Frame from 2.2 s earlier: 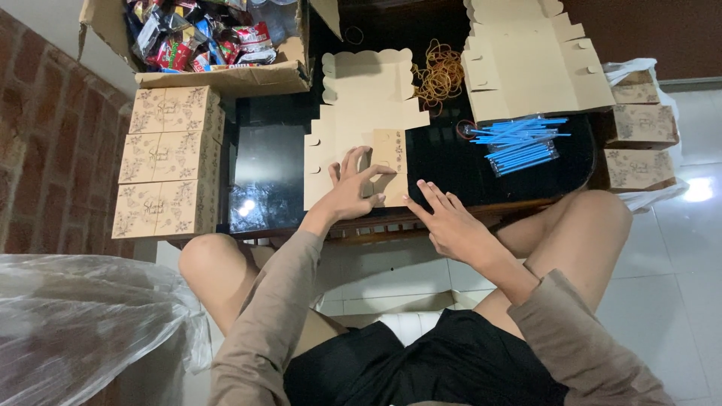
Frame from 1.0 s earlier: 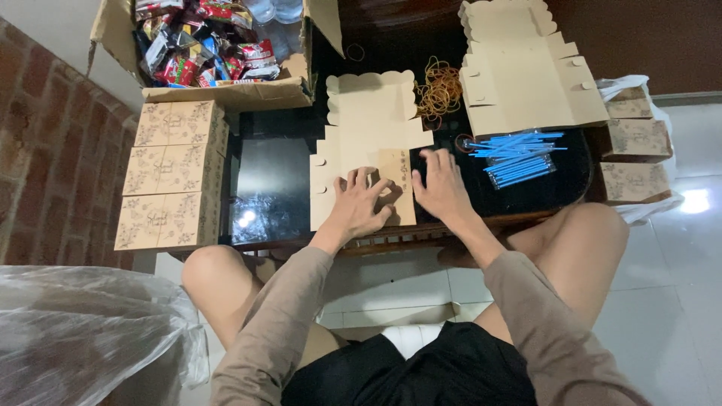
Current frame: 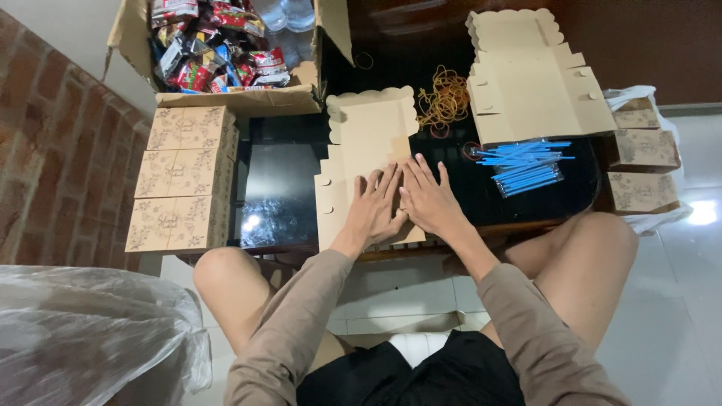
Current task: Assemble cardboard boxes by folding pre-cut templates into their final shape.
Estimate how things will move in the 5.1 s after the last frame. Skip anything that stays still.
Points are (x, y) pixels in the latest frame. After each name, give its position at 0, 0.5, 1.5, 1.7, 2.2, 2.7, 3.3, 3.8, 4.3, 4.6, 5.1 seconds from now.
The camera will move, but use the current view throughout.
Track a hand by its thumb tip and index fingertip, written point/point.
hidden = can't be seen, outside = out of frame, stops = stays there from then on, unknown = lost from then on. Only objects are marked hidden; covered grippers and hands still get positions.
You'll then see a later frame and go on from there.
left hand: (400, 215)/(399, 171) (403, 217)/(399, 172) (405, 217)/(401, 174) (404, 216)/(401, 173) (402, 217)/(400, 173) (404, 217)/(400, 174) (409, 217)/(402, 173) (409, 217)/(404, 171) (401, 205)/(393, 162) (390, 184)/(380, 157) (391, 177)/(381, 158)
right hand: (402, 191)/(403, 166) (402, 165)/(402, 144) (396, 143)/(397, 116) (392, 131)/(393, 106) (390, 129)/(391, 105) (387, 128)/(391, 90) (404, 175)/(406, 134) (423, 234)/(420, 195) (391, 284)/(387, 247) (374, 303)/(363, 263) (372, 304)/(362, 263)

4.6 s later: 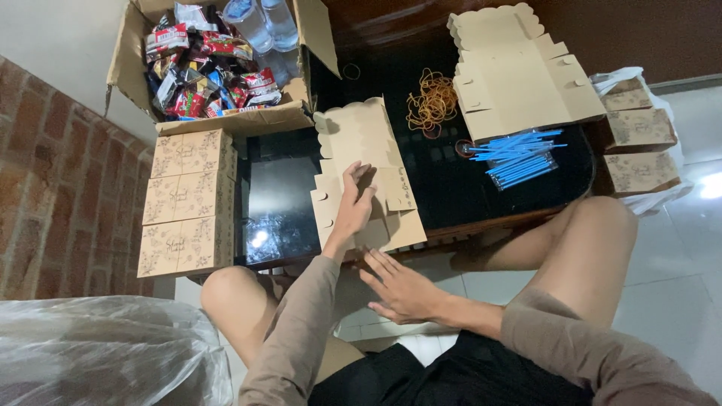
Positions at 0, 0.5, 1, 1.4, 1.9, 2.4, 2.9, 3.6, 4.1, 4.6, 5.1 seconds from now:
pre-cut kraft cardboard box template: (364, 176) (363, 176) (364, 175) (362, 175) (363, 175) (362, 177) (362, 177) (361, 177) (361, 177) (361, 178) (385, 159)
left hand: (373, 188)/(361, 162) (372, 181)/(362, 163) (371, 179)/(362, 164) (368, 176)/(362, 163) (368, 177)/(362, 164) (368, 177)/(363, 163) (367, 176)/(362, 164) (366, 177)/(363, 165) (367, 179)/(361, 166) (366, 177)/(361, 165) (323, 185)/(314, 190)
right hand: (368, 306)/(353, 268) (365, 308)/(352, 269) (364, 303)/(355, 258) (367, 280)/(380, 238) (385, 247)/(406, 206) (376, 232)/(379, 197) (389, 209)/(393, 174) (394, 223)/(383, 179) (392, 220)/(379, 178) (380, 211)/(385, 170) (387, 189)/(399, 162)

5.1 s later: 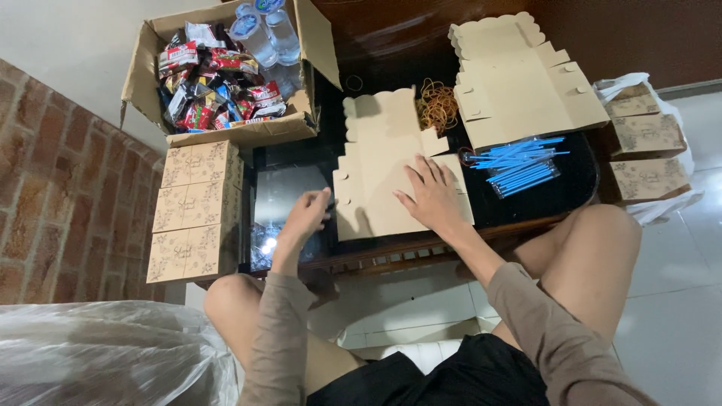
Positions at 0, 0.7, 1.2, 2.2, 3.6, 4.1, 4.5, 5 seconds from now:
left hand: (331, 189)/(322, 194) (343, 193)/(337, 205) (353, 198)/(352, 209) (387, 240)/(365, 217) (347, 191)/(324, 189) (366, 199)/(363, 191) (382, 218)/(373, 204) (381, 217)/(365, 194)
right hand: (394, 193)/(406, 167) (380, 208)/(401, 172) (382, 208)/(395, 177) (386, 204)/(392, 177) (381, 207)/(390, 183) (385, 207)/(391, 180) stops

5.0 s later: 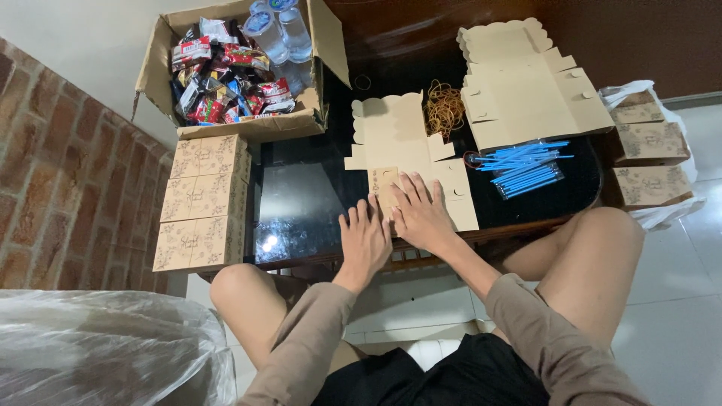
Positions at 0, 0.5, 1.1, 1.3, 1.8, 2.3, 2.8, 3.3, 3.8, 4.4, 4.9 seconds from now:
left hand: (386, 222)/(371, 198) (380, 190)/(370, 171) (379, 199)/(348, 177) (380, 199)/(360, 170) (379, 202)/(371, 182) (371, 177)/(364, 157) (372, 169)/(363, 155) (370, 173)/(354, 149) (370, 166)/(363, 144) (369, 141)/(361, 124) (367, 139)/(359, 125)
right hand: (394, 209)/(391, 187) (396, 211)/(393, 189) (394, 209)/(393, 187) (393, 205)/(393, 188) (390, 196)/(384, 170) (388, 195)/(383, 172) (383, 170)/(388, 161) (383, 171)/(376, 141) (376, 166)/(371, 147) stops

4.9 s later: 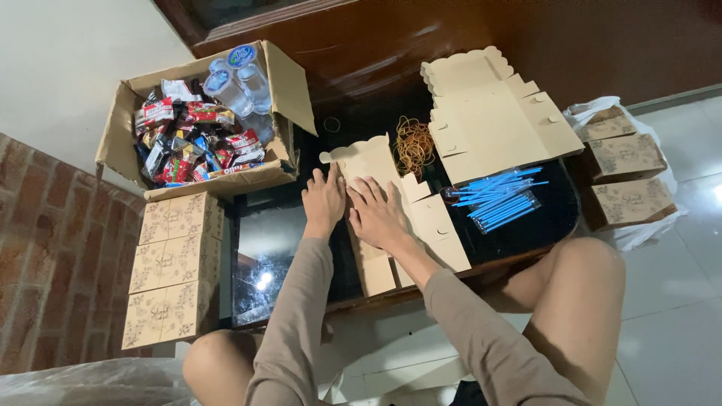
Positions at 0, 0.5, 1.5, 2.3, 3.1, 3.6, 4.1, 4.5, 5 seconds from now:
left hand: (340, 179)/(331, 166) (341, 186)/(317, 170) (340, 177)/(333, 156) (387, 289)/(380, 262) (395, 305)/(396, 264) (436, 301)/(426, 265) (412, 285)/(396, 249) (399, 289)/(364, 245) (378, 294)/(376, 256)
right hand: (352, 210)/(347, 189) (353, 210)/(349, 188) (354, 208)/(351, 188) (359, 219)/(356, 198) (401, 259)/(389, 231) (397, 248)/(389, 225) (396, 246)/(403, 220) (392, 252)/(402, 217) (391, 253)/(396, 226)

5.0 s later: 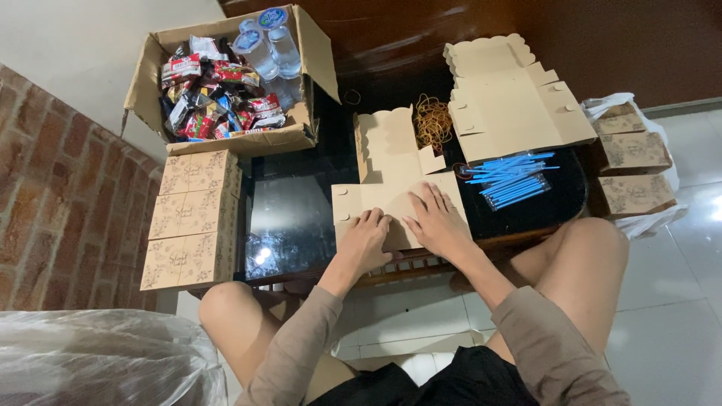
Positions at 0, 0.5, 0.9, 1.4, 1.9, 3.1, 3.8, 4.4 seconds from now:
pre-cut kraft cardboard box template: (395, 182) (394, 185) (392, 184) (390, 182) (380, 180) stops
left hand: (387, 257)/(388, 222) (383, 246)/(384, 227) (358, 233)/(370, 224) (346, 236)/(350, 231) (343, 237)/(344, 222) (393, 223)/(409, 210) stops
right hand: (403, 219)/(409, 195) (401, 248)/(403, 230) (407, 231)/(407, 224) (418, 228)/(418, 222) (424, 229)/(424, 220) (429, 224)/(426, 220) (430, 214)/(421, 204) (428, 214)/(423, 188)

